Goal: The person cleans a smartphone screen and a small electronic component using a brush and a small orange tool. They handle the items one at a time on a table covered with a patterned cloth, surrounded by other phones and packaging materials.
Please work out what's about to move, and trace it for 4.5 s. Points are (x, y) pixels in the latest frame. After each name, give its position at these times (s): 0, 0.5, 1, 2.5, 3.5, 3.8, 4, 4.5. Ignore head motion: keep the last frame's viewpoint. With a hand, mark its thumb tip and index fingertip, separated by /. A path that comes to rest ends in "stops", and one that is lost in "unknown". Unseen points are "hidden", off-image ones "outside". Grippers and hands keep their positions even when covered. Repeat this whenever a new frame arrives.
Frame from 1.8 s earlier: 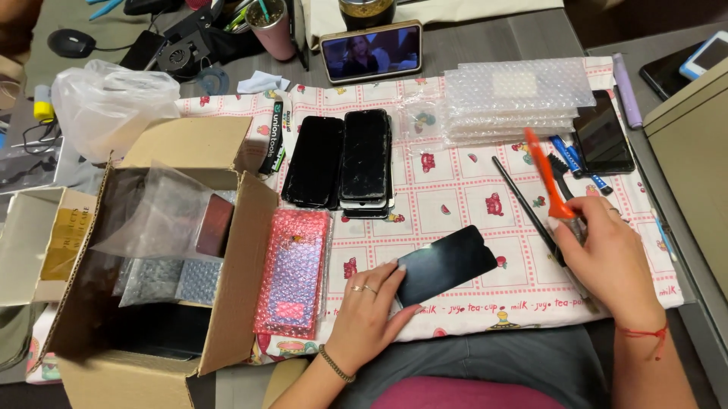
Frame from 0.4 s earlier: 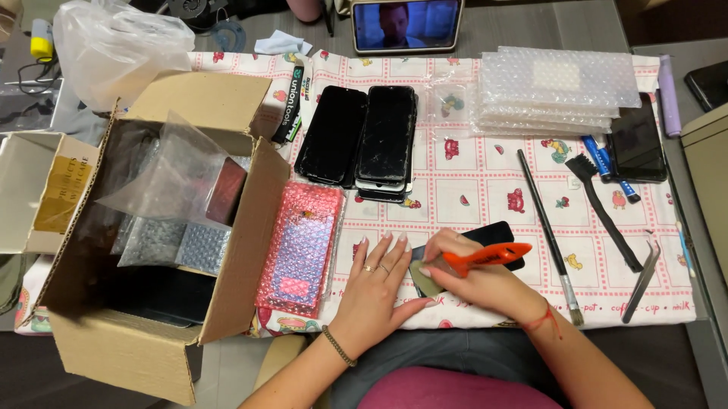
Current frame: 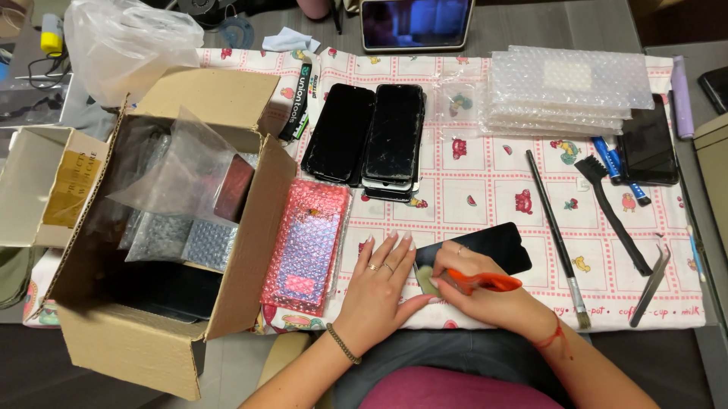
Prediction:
wide paintbrush with orange handle: (466, 281) (471, 251) (480, 245) (515, 241) (541, 218) (548, 232) (558, 245) (529, 194)
right hand: (438, 283)/(439, 282) (437, 250)/(442, 253) (449, 243)/(453, 244) (479, 241)/(485, 243) (509, 216)/(512, 217) (518, 228)/(522, 231) (528, 253)/(529, 253) (511, 202)/(516, 208)

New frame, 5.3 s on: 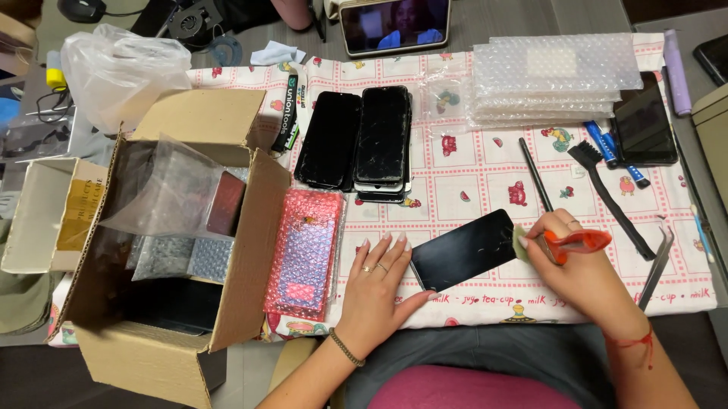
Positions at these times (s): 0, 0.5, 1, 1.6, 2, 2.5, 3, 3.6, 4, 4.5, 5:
wide paintbrush with orange handle: (557, 244) (549, 254) (494, 281) (455, 320) (509, 293) (500, 305) (445, 308) (445, 315) (457, 324) (489, 328) (542, 298)
right hand: (529, 243)/(533, 243) (513, 232)/(509, 209) (468, 255)/(463, 235) (423, 301)/(412, 293) (478, 270)/(460, 262) (476, 282)/(469, 263) (418, 283)/(410, 269) (419, 291)/(415, 282) (430, 303)/(421, 291) (464, 309)/(457, 299) (520, 275)/(515, 266)

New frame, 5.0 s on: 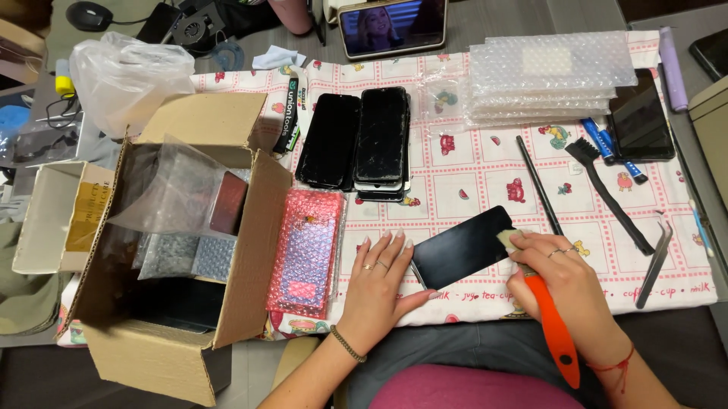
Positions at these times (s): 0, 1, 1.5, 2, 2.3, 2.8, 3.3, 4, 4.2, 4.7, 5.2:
wide paintbrush with orange handle: (540, 293) (687, 361) (555, 273) (553, 281) (579, 291) (582, 343) outside (586, 311) (586, 300) hidden hidden
black smartphone screen: (465, 248) (454, 257) (324, 146) (313, 66) (333, 119) (330, 140) stops
pink bubble wrap sleeve: (305, 251) (305, 251) (305, 251) (305, 251) (305, 251) (289, 272) (319, 246) (396, 240) (417, 233) (436, 235) (445, 251)
left hand: (433, 292)/(411, 246) (444, 296)/(413, 253) (356, 189)/(307, 199) (337, 109)/(287, 129) (352, 143)/(315, 156) (342, 200)/(307, 184) (350, 274)/(286, 257) (403, 277)/(393, 226) (401, 254)/(447, 244) (410, 236)/(460, 253) (423, 247)/(468, 267)
right hand: (518, 270)/(513, 262) (567, 254)/(541, 255) (550, 245)/(532, 251) (550, 241)/(530, 257) (552, 243)/(530, 258) (553, 253)/(527, 256) (549, 258)/(528, 260) (515, 254)/(530, 243) (530, 250)/(538, 231) (525, 226)/(508, 203) (497, 229)/(494, 223)

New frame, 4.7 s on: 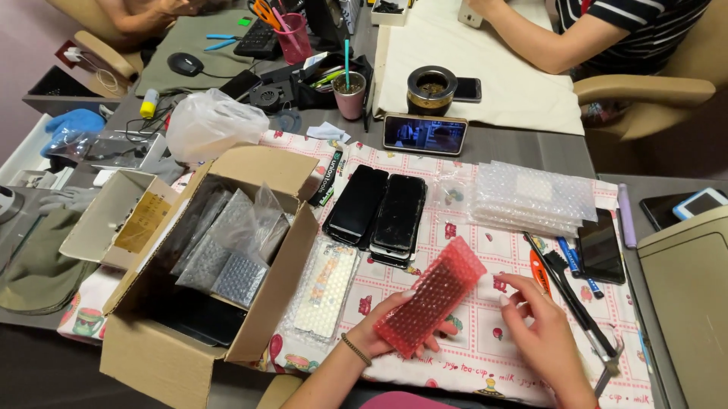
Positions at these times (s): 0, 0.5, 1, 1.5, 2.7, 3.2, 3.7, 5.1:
pink bubble wrap sleeve: (431, 298) (433, 311) (438, 323) (442, 332) (324, 287) (323, 296) stops
cracked white-framed phone screen: hidden hidden hidden (502, 306) (453, 314) (451, 313) (453, 305) (447, 305)
long thin black brush: (572, 301) (572, 301) (572, 301) (572, 301) (572, 301) (572, 301) (572, 273) (523, 277)
left hand: (411, 293)/(449, 317) (419, 305)/(453, 331) (422, 314)/(456, 340) (424, 318)/(460, 345) (347, 315)/(314, 287) (451, 369)/(432, 305) (443, 371)/(442, 326) (416, 372)/(436, 354)
right hand: (504, 303)/(493, 282) (482, 301)/(480, 296) (476, 323)/(464, 324) (521, 329)/(499, 318) (491, 289)/(485, 294) (565, 315)/(556, 305) (584, 327)/(586, 312) (515, 321)/(505, 297)

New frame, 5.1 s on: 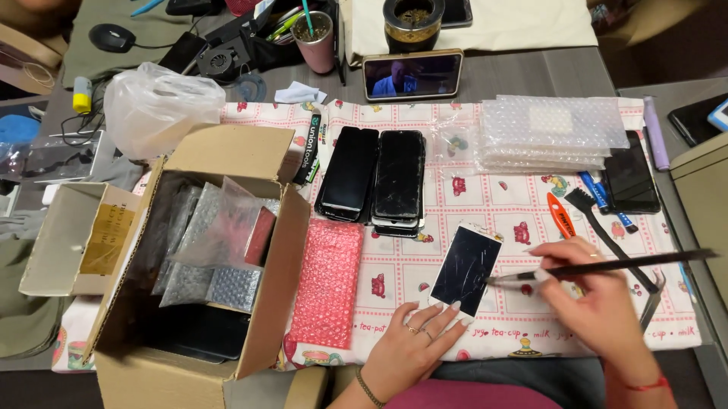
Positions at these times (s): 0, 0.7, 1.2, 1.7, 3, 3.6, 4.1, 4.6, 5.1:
long thin black brush: (603, 266) (548, 266) (522, 293) (505, 321) (519, 278) (509, 276) (520, 300) (535, 284) (544, 285)
left hand: (442, 346)/(462, 326) (442, 352)/(459, 324) (442, 352)/(460, 324) (443, 354)/(462, 321) (444, 351)/(460, 323) (450, 341)/(460, 323) (452, 346)/(459, 321) (449, 332)/(458, 323) (448, 334)/(457, 324)
right hand: (548, 279)/(533, 256) (505, 274)/(497, 274) (481, 301)/(470, 287) (467, 304)/(454, 296) (470, 273)/(466, 276) (461, 286)/(454, 294) (469, 276)/(460, 267) (474, 274)/(461, 275) (476, 282)/(465, 286)

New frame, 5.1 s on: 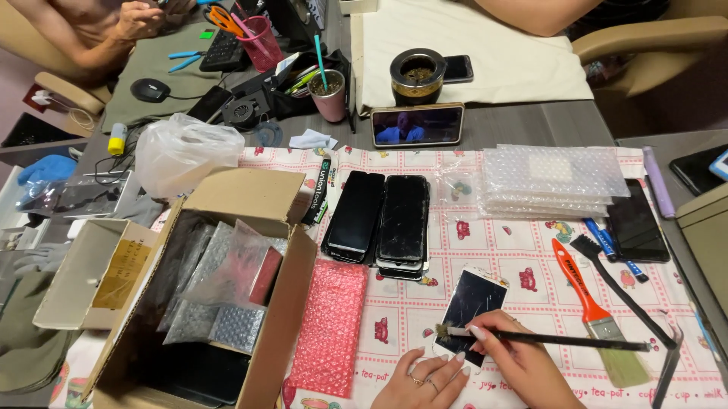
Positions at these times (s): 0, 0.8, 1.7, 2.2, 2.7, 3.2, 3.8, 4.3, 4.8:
long thin black brush: (544, 339) (562, 346) (559, 349) (554, 337) (584, 339) (607, 346) (586, 341) (556, 355) (551, 340)
left hand: (454, 386)/(463, 375) (460, 386)/(465, 371) (465, 392)/(471, 383) (467, 394)/(471, 380) (468, 400)/(470, 383) (471, 403)/(473, 374) (472, 404)/(472, 375) (465, 408)/(472, 374) outside/(472, 373)
right hand: (482, 331)/(471, 334) (489, 332)/(481, 324) (487, 338)/(479, 334) (482, 353)/(478, 353) (507, 349)/(502, 351) (526, 321)/(520, 315) (507, 332)/(505, 339) (506, 315)/(507, 323) (490, 294)/(498, 312)

